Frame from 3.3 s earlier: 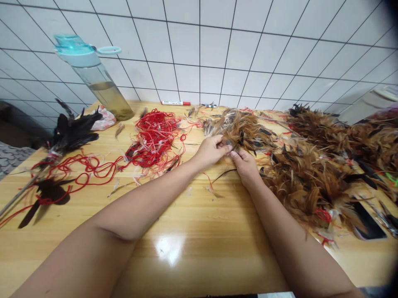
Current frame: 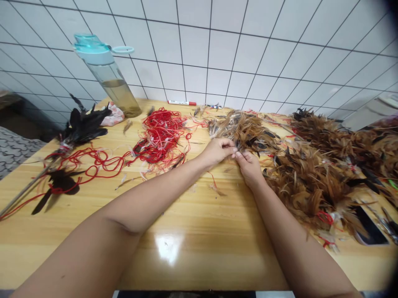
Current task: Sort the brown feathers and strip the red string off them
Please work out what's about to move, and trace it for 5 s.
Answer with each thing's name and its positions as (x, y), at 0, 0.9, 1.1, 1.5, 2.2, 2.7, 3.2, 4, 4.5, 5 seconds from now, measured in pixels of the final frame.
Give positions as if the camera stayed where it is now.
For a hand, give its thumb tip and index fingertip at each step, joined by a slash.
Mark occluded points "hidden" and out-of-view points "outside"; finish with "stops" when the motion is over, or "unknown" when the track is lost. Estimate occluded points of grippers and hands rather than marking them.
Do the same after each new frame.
small bunch of brown feathers: (240, 146) (239, 149) (236, 146) (235, 148) (235, 150) (230, 148) (224, 154) (226, 151) (231, 150) (233, 149)
left hand: (238, 150)/(234, 154) (241, 155)/(238, 157) (240, 152)/(237, 156) (241, 151)/(238, 155) (231, 156)/(237, 158) (229, 152)/(232, 153) (223, 159)/(230, 157) (233, 158)/(231, 155) (228, 156)/(232, 151) (160, 117)/(159, 115)
right hand: (234, 152)/(232, 158) (235, 157)/(236, 166) (235, 156)/(234, 164) (235, 157)/(233, 164) (242, 149)/(241, 149) (239, 150)/(235, 154) (229, 161)/(227, 166) (228, 162)/(227, 168) (231, 158)/(227, 160) (232, 154)/(229, 162)

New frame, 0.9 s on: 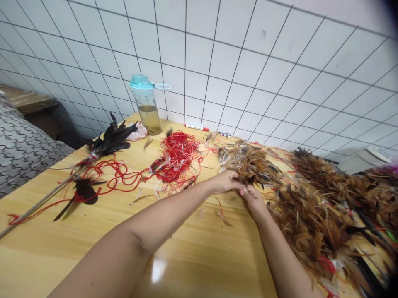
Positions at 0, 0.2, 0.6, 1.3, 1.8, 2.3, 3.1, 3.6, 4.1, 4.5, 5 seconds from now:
small bunch of brown feathers: (246, 180) (244, 178) (243, 179) (242, 181) (238, 178) (233, 183) (234, 181) (239, 181) (240, 179) stops
tangle of red string: (177, 156) (177, 156) (177, 156) (177, 156) (177, 156) (177, 156) (177, 156) (177, 156) (180, 156) (180, 153) (185, 153)
left hand: (249, 189)/(245, 188) (249, 186)/(244, 187) (249, 185)/(245, 186) (238, 186)/(243, 188) (237, 182)/(239, 183) (232, 188)/(237, 187) (241, 189)/(238, 185) (237, 186)/(240, 182) (180, 141)/(178, 139) (177, 123)/(174, 126) (176, 81)/(176, 87)
right hand: (242, 187)/(242, 196) (242, 187)/(241, 194) (242, 187)/(240, 194) (248, 180)/(247, 180) (246, 181)/(241, 184) (236, 190)/(233, 195) (235, 191)/(233, 196) (238, 188)/(233, 188) (240, 184)/(235, 190) stops

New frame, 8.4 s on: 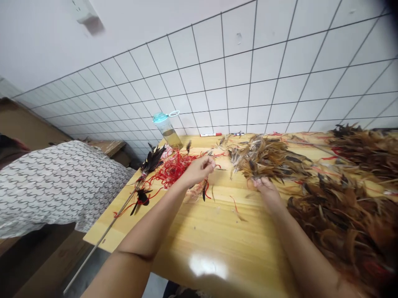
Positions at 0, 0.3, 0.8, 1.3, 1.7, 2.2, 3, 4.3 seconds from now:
small bunch of brown feathers: (256, 175) (250, 176) (248, 177) (248, 179) (231, 193) (245, 179) (246, 179) (251, 181)
left hand: (214, 166)/(214, 167) (240, 179)/(239, 181) (245, 184)/(245, 185) (251, 193)/(250, 195) (238, 185)/(238, 187) (244, 188)/(245, 189) (242, 183)/(242, 185) (246, 190)/(245, 191)
right hand: (254, 179)/(255, 187) (253, 179)/(255, 187) (252, 178)/(252, 187) (254, 186)/(249, 185) (244, 193)/(238, 194) (247, 181)/(249, 189) (245, 187)/(248, 188) (251, 182)/(254, 190)

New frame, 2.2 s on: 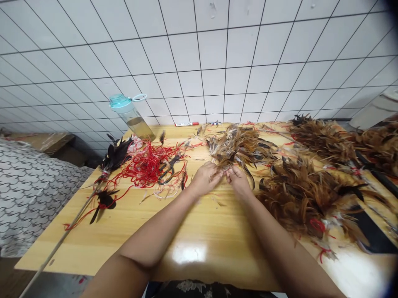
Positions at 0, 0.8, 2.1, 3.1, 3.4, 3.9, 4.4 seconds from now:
small bunch of brown feathers: (224, 166) (225, 166) (229, 167) (212, 173) (226, 166) stops
right hand: (226, 168)/(227, 175) (224, 173)/(227, 174) (229, 168)/(232, 176) (221, 176)/(222, 184) (227, 169)/(228, 177) (228, 171)/(230, 177) (221, 177)/(224, 177)

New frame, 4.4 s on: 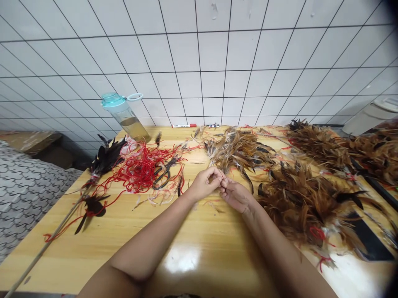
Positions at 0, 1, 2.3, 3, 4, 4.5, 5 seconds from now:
small bunch of brown feathers: (223, 173) (219, 178) (220, 181) (222, 176) (221, 172) (219, 175) (230, 167)
right hand: (220, 182)/(223, 182) (221, 183)/(223, 186) (218, 182)/(220, 181) (221, 181)/(215, 180) (226, 174)/(226, 183) (225, 177)/(225, 184) (235, 173)/(230, 178)

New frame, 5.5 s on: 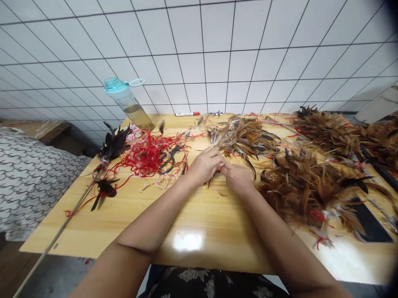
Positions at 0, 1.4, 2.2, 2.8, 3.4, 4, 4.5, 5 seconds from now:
small bunch of brown feathers: (218, 170) (226, 162) (225, 164) (224, 168) (224, 168) (225, 163) (225, 160) (224, 160)
right hand: (224, 172)/(218, 173) (225, 167)/(226, 166) (224, 169)/(224, 168) (223, 170)/(224, 168) (220, 171)/(223, 171) (221, 163)/(225, 166) (220, 164)/(225, 168) (220, 164)/(223, 165)

